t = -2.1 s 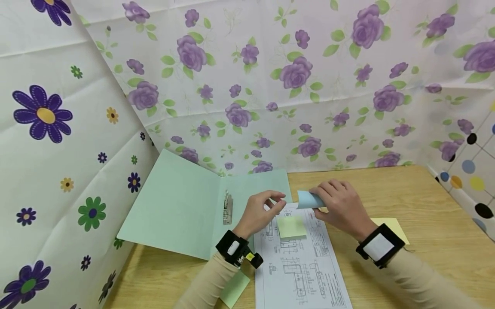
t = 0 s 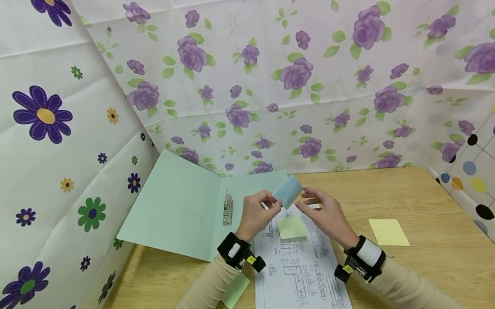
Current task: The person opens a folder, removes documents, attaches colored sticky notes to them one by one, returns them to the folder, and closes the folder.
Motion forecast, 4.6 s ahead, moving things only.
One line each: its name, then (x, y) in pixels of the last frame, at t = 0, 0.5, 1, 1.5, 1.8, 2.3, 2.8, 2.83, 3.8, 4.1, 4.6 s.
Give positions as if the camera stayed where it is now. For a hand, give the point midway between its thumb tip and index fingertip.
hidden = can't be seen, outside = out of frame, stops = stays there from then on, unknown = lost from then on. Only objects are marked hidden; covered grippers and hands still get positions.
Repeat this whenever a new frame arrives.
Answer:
blue sticky note: (288, 191) (292, 203) (293, 202) (294, 206) (295, 205) (301, 201) (282, 199) (282, 199) (307, 202) stops
left hand: (276, 202) (289, 217) (288, 214) (285, 204) (284, 204) (278, 207) (273, 205) (274, 205) (288, 210) (283, 208) (277, 206)
right hand: (296, 193) (290, 196) (290, 196) (290, 199) (290, 199) (297, 196) (300, 195) (300, 195) (298, 202) (299, 202) (302, 204)

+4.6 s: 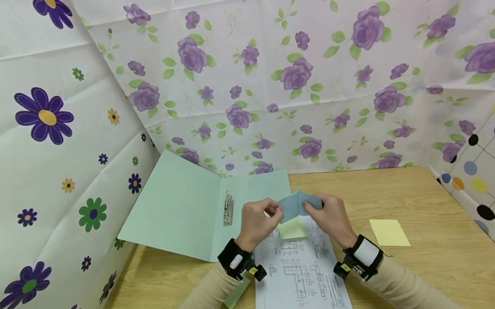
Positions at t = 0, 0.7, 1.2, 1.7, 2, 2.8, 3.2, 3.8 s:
blue sticky note: (310, 203) (311, 202) (313, 202) (328, 197) stops
blue sticky note: (289, 207) (288, 207) (286, 207) (270, 202) (270, 204) (265, 222) (256, 233) (234, 248)
left hand: (277, 206) (274, 206) (273, 206) (257, 202) (257, 203) (251, 214) (242, 224) (223, 238)
right hand: (302, 204) (305, 204) (306, 202) (322, 198) stops

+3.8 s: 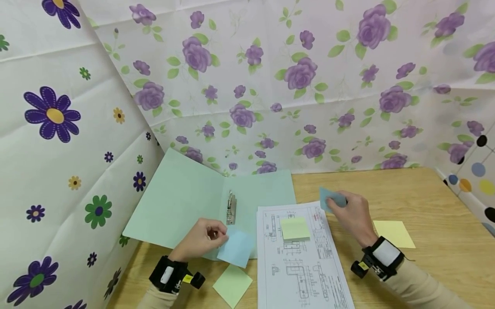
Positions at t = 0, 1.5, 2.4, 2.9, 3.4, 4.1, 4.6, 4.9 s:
blue sticky note: (237, 247) (234, 275) (235, 271) stops
technical drawing sheet with green note: (301, 260) (301, 260) (301, 260) (301, 260) (302, 261) (301, 248) (298, 256) (298, 256)
left hand: (225, 237) (225, 258) (271, 289) (272, 300) (273, 300) (268, 282) (269, 262) (264, 240)

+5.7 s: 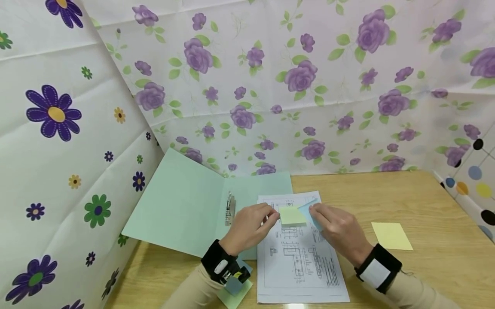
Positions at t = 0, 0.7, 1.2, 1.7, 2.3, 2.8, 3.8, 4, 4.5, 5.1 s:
blue sticky note: (311, 213) (298, 224) (297, 235) (298, 239) (298, 243) (296, 250) (298, 254) stops
left hand: (273, 217) (280, 218) (275, 223) (274, 223) (275, 230) (275, 236) (276, 237) stops
right hand: (313, 210) (298, 222) (302, 213) (305, 223) (304, 228) (302, 236) (302, 239) (303, 239) (290, 248) (298, 254)

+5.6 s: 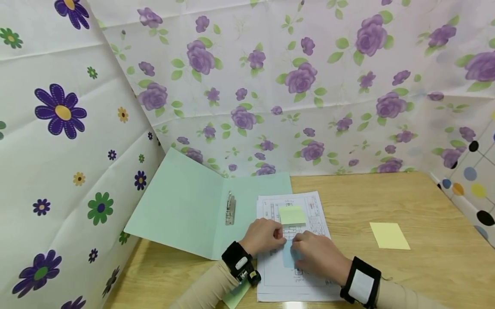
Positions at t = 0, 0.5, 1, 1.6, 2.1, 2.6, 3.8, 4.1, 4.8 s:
blue sticky note: (290, 254) (294, 254) (297, 253) (297, 253) (297, 253) (297, 253) (304, 248) (318, 242) (346, 229)
technical drawing sheet with green note: (297, 240) (297, 240) (297, 240) (297, 240) (296, 241) (297, 240) (305, 233) (319, 227) (345, 215)
left hand: (278, 237) (279, 237) (278, 238) (278, 238) (278, 238) (278, 238) (275, 236) (269, 234) (264, 237)
right hand: (292, 257) (298, 258) (308, 222) (308, 215) (307, 221) (307, 207) (316, 208) (331, 203) (356, 192)

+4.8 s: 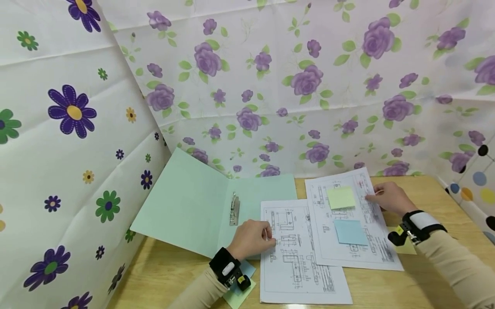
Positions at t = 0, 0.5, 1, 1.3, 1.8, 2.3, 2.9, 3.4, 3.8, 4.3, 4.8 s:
yellow sticky note: (405, 246) (405, 246) (405, 246) (405, 246) (398, 237) (399, 238) (400, 238) (409, 226) (405, 214) (403, 213) (380, 208)
right hand: (361, 195) (371, 204) (377, 225) (378, 226) (377, 232) (386, 234) (391, 234) (408, 227) (410, 217) (406, 210) (382, 209)

